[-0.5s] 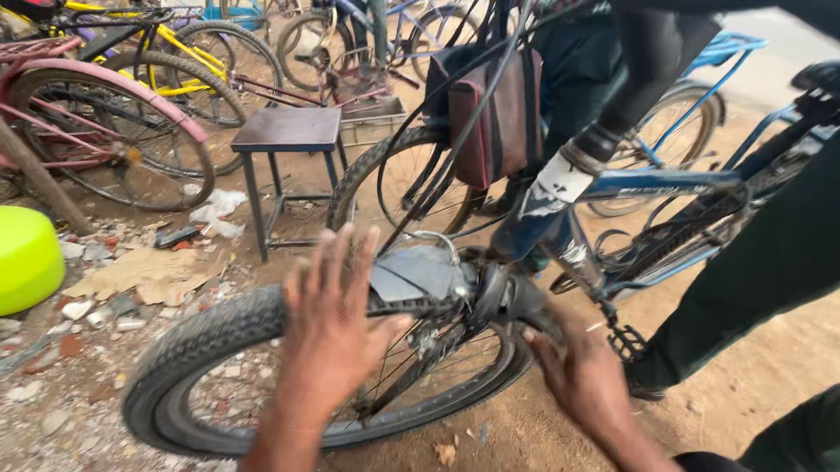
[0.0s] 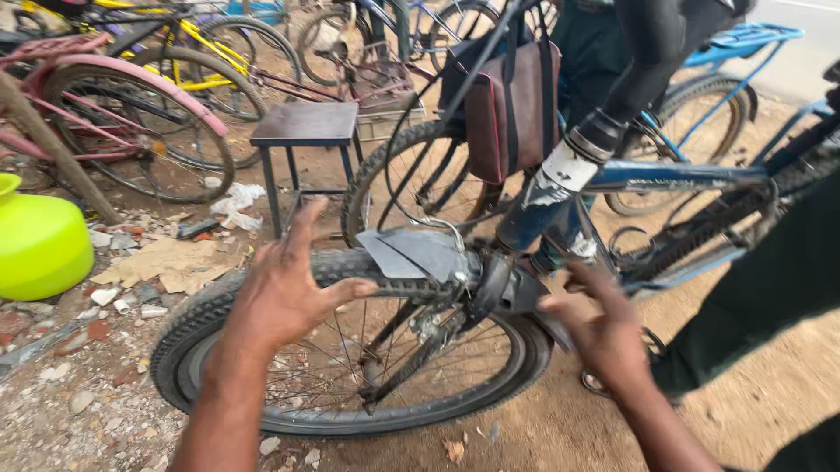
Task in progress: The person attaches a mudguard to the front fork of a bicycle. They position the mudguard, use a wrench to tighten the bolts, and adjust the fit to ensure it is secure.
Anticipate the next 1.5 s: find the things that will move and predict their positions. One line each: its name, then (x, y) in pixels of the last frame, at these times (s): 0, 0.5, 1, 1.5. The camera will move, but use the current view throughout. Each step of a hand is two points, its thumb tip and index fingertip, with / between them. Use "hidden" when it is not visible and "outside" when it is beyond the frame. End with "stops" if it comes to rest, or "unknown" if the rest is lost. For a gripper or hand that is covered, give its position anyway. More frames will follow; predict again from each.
blue bicycle: (558, 190) (586, 214) (602, 196) (608, 184)
bicycle front wheel with black tyre: (357, 344) (355, 391) (386, 351) (400, 337)
left hand: (376, 292)/(320, 204) (450, 340)/(383, 256) (240, 421)/(183, 375) (277, 393)/(231, 349)
right hand: (548, 301)/(572, 258) (601, 192)/(673, 148) (614, 157)/(681, 117) (636, 271)/(653, 266)

